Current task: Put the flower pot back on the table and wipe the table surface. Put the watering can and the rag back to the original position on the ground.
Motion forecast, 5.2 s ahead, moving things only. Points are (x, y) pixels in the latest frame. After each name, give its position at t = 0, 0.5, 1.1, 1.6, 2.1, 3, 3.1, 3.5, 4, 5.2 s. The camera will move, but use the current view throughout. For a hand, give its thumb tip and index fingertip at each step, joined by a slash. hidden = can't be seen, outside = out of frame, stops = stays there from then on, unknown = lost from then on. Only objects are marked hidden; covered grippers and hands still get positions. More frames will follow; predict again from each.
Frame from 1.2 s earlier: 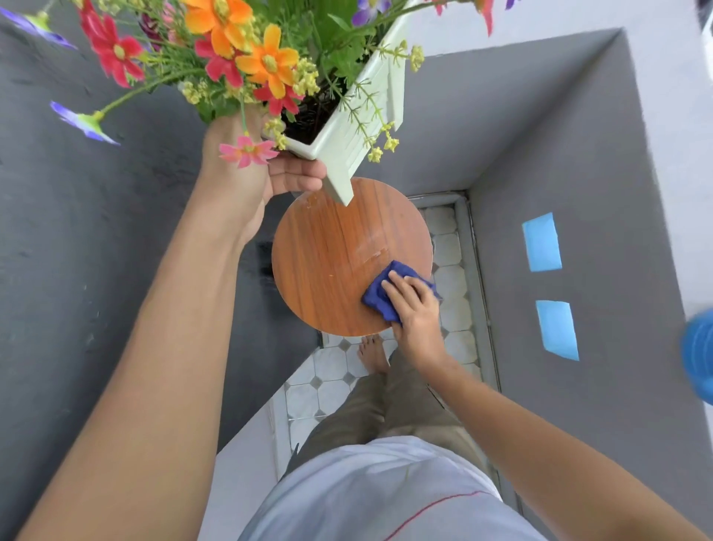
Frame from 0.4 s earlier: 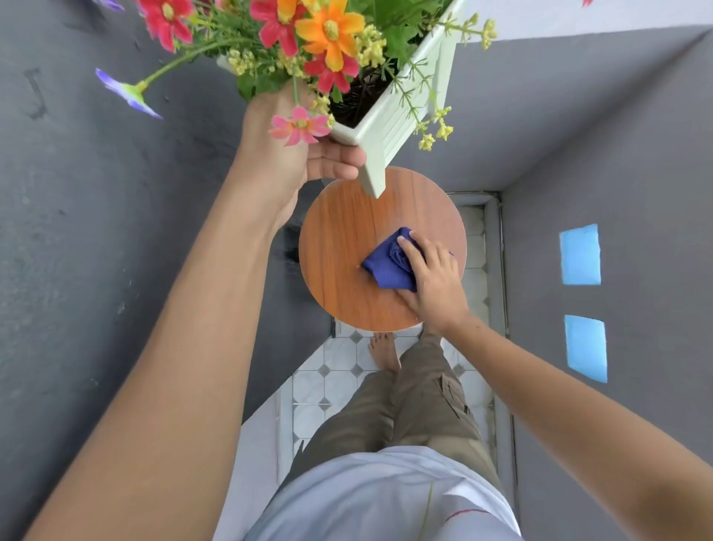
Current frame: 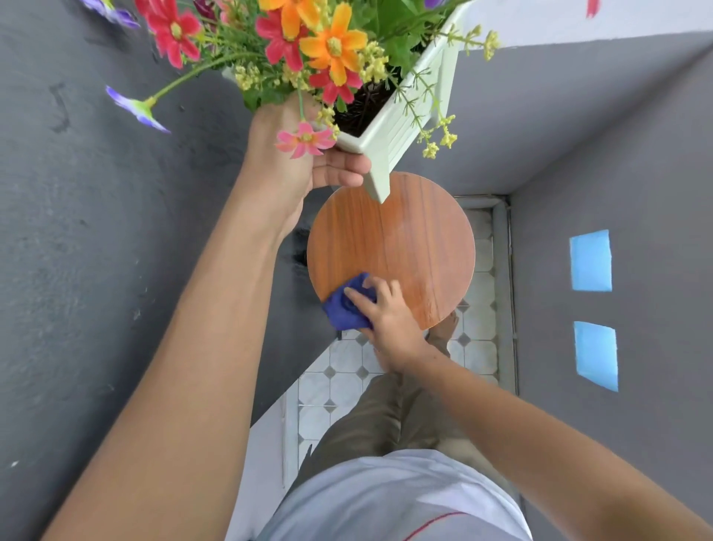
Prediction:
white planter with colorful flowers: (351, 69) (346, 71) (346, 63) (368, 121) (373, 185) (385, 228) (382, 227) (368, 229) stops
dark blue rag: (351, 303) (353, 222) (338, 278) (402, 261) (457, 273) (545, 372) (577, 386) outside hidden (609, 332)
blue plastic watering can: outside outside outside outside outside outside outside outside outside (527, 263)
left hand: (310, 111)/(331, 129) (307, 115)/(327, 123) (313, 112)/(343, 126) (353, 196)/(387, 203) (376, 273)/(407, 270) (439, 314)/(457, 319) (469, 321)/(481, 339) outside outside (565, 265)/(551, 278)
right hand: (364, 319)/(354, 286) (358, 243)/(355, 211) (353, 294)/(338, 265) (405, 283)/(404, 249) (457, 296)/(463, 264) (552, 362)/(557, 392) (586, 375)/(585, 405) outside unknown

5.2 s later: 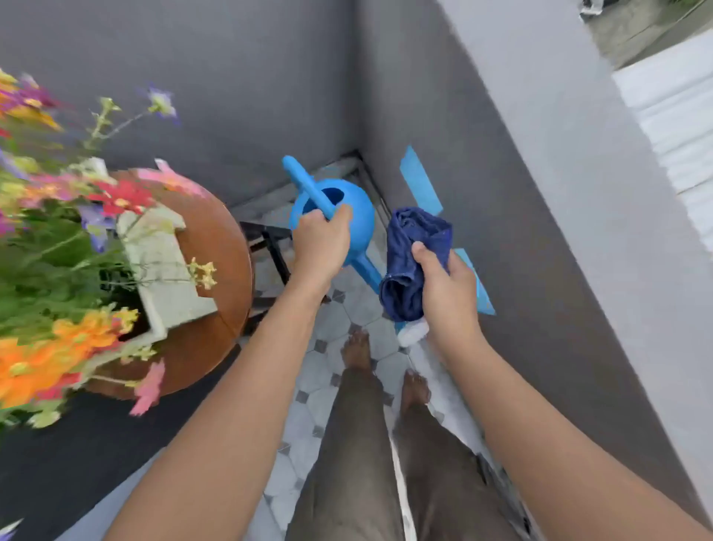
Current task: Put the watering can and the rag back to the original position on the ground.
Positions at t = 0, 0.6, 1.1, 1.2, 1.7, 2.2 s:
dark blue rag: (413, 263) (391, 284) (395, 278) (385, 274) (358, 268) (369, 270)
blue plastic watering can: (334, 220) (356, 262) stops
left hand: (344, 207)/(343, 228) (365, 265)/(361, 271) (365, 253)/(366, 264) (365, 256)/(380, 265) (342, 249)/(361, 254) (363, 264)/(365, 266)
right hand: (415, 246)/(406, 250) (395, 275)/(391, 270) (398, 276)/(394, 268) (385, 277)/(383, 264) (370, 261)/(366, 262) (381, 267)/(375, 266)

